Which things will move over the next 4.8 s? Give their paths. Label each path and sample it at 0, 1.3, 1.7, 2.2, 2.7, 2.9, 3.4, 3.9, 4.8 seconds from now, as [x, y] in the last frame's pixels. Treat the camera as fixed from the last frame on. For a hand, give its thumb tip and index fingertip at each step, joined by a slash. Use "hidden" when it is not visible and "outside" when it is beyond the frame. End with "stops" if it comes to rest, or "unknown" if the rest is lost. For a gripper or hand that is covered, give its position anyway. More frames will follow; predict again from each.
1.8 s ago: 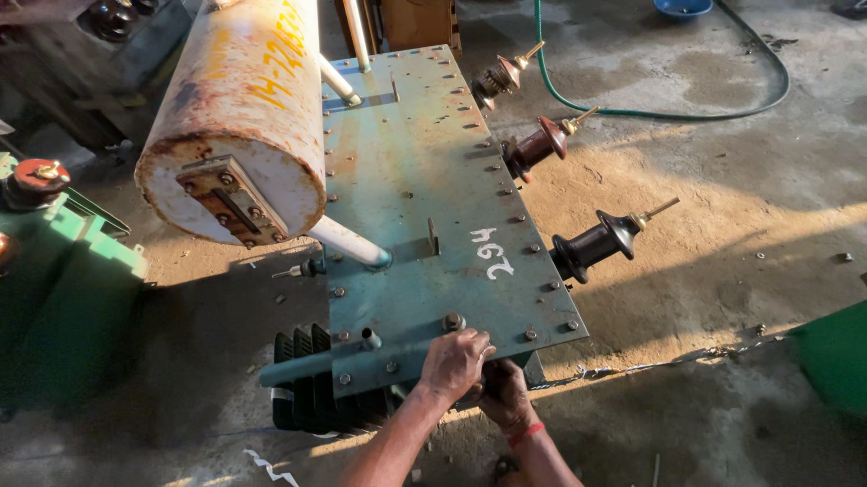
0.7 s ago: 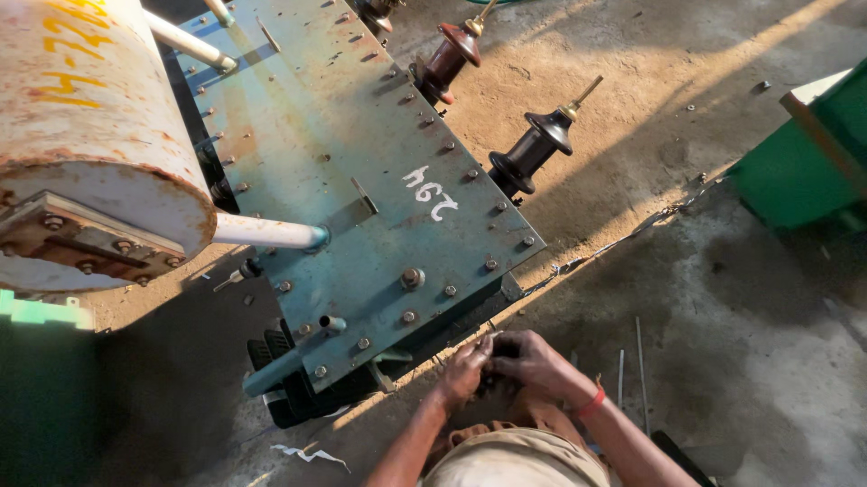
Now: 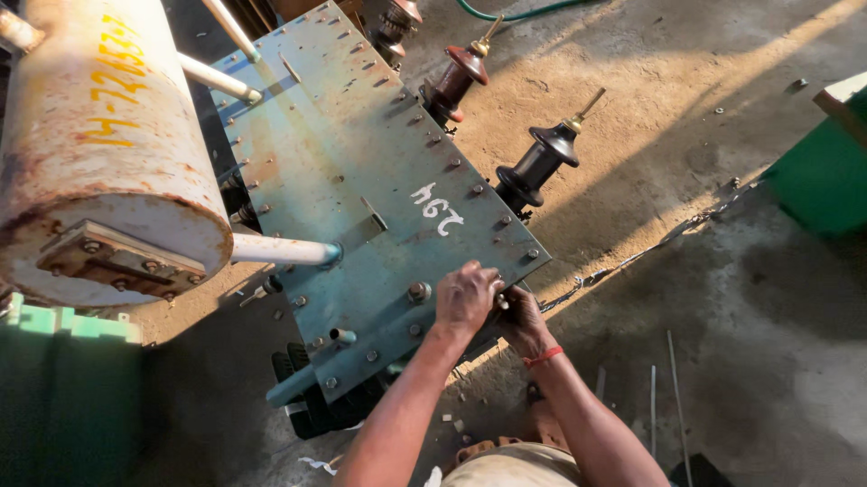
left hand: [499, 281]/[495, 274] [471, 280]/[465, 273] [466, 281]/[459, 276] [462, 282]/[455, 277] [462, 282]/[454, 278] [462, 281]/[454, 276] [456, 282]/[449, 277] [458, 279]/[452, 273] [464, 275]/[457, 272]
right hand: [504, 284]/[503, 284] [470, 287]/[464, 294] [463, 297]/[460, 292] [464, 291]/[460, 308] [460, 292]/[460, 296] [462, 294]/[459, 297] [455, 287]/[459, 306] [457, 286]/[459, 288] [466, 287]/[463, 286]

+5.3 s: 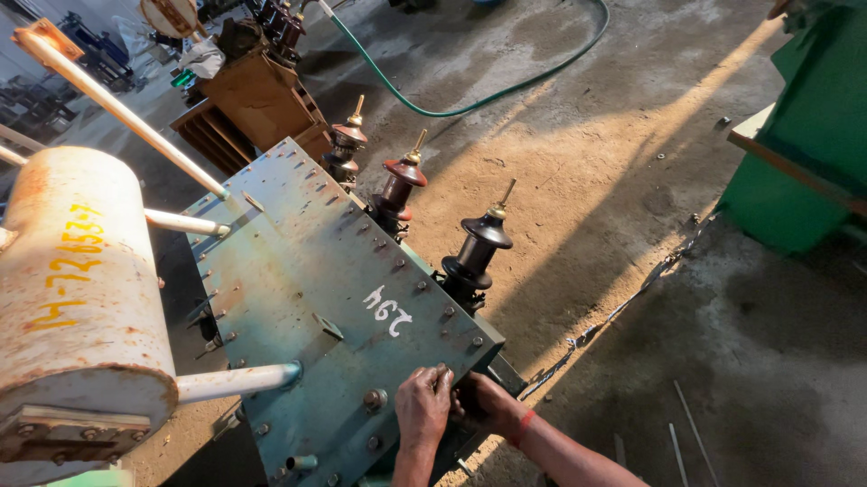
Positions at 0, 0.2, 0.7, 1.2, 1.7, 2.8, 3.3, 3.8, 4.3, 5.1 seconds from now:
left hand: [449, 374]/[443, 372] [452, 373]/[445, 372] [452, 370]/[446, 366] [455, 373]/[452, 369] [455, 373]/[452, 371] [513, 384]/[526, 381] [504, 331]/[494, 324] [499, 339]/[486, 326] [493, 338]/[485, 335] [497, 343]/[488, 343]
right hand: [459, 374]/[456, 389] [456, 376]/[459, 387] [472, 374]/[461, 382] [468, 375]/[453, 384] [462, 370]/[452, 384] [529, 370]/[525, 375] [505, 345]/[502, 345] [504, 343]/[500, 347] [511, 346]/[503, 351] [512, 348]/[504, 346]

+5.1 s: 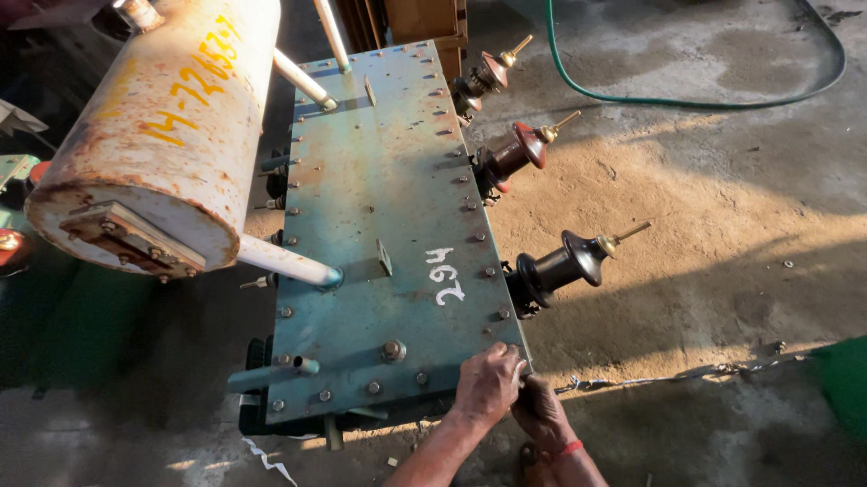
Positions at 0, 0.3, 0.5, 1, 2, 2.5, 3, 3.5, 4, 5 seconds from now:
right hand: [524, 372]/[518, 366] [524, 370]/[517, 368] [506, 379]/[499, 375] [516, 361]/[508, 365] [511, 372]/[503, 371] [520, 366]/[513, 360] [519, 373]/[509, 368] [520, 370]/[510, 371] [524, 367]/[514, 356] [517, 365]/[507, 362]

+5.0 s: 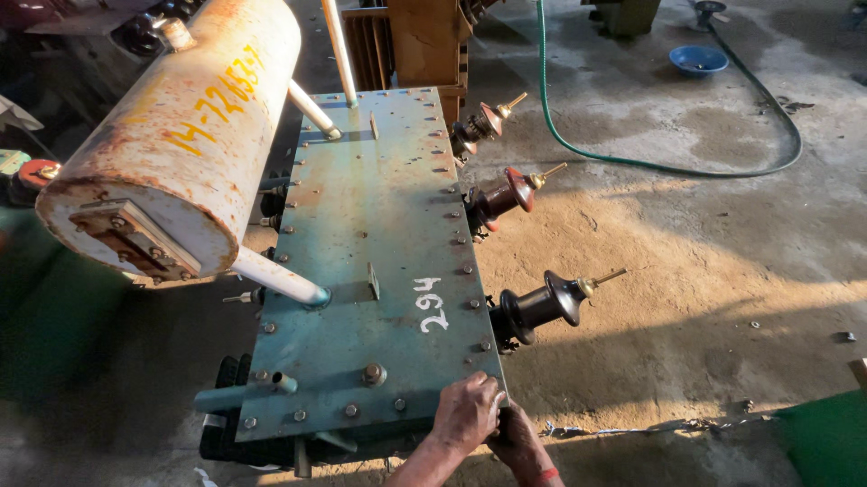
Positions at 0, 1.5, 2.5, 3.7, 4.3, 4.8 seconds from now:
left hand: [503, 397]/[494, 396] [490, 394]/[500, 402] [503, 363]/[495, 359] stops
right hand: [500, 400]/[490, 396] [526, 384]/[516, 393] [491, 372]/[485, 375] [483, 354]/[473, 357] stops

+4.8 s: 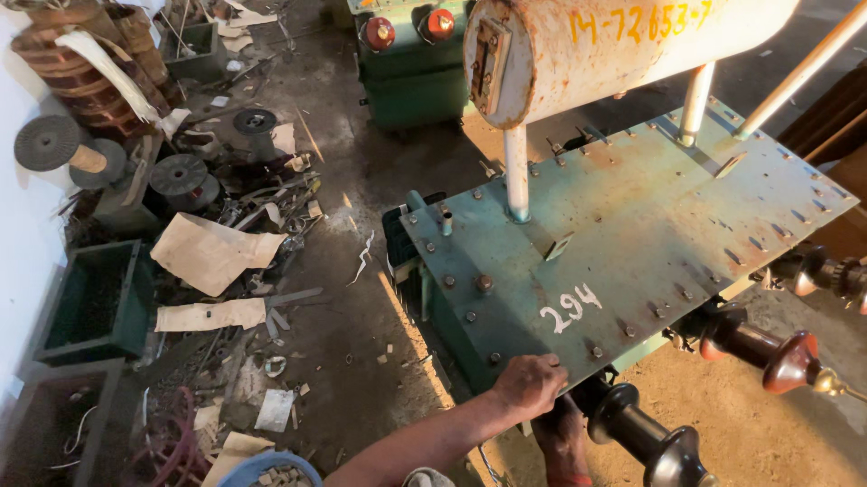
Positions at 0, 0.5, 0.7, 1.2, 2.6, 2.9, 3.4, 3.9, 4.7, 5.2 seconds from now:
right hand: [562, 378]/[551, 368] [567, 385]/[552, 371] [558, 379]/[547, 367] [563, 382]/[552, 367] [556, 382]/[543, 378] [557, 380]/[545, 377] [556, 374]/[545, 368] [561, 378]/[549, 367] [557, 377]/[544, 369] [554, 390]/[545, 386]

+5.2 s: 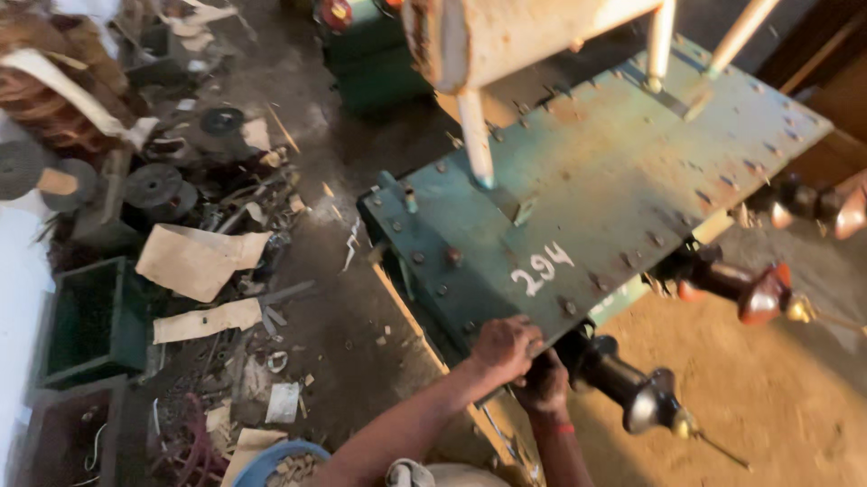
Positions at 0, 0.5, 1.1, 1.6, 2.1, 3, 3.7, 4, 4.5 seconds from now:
handful of small dark metal nuts: hidden hidden [549, 387] [570, 371] [566, 344] [565, 328] hidden hidden hidden
left hand: [539, 346]/[534, 341] [536, 340]/[532, 336] [574, 363]/[583, 348] [581, 346]/[584, 352] [559, 323]/[562, 330] [557, 313]/[561, 314] [564, 305]/[567, 311] [569, 302]/[569, 305] [556, 302]/[548, 298]
right hand: [541, 344]/[532, 341] [529, 343]/[526, 356] [574, 377]/[564, 357] [674, 308]/[663, 315] [575, 296]/[564, 287] [582, 290]/[578, 294] [593, 295]/[585, 294] [588, 292]/[582, 291] [582, 290]/[583, 277]

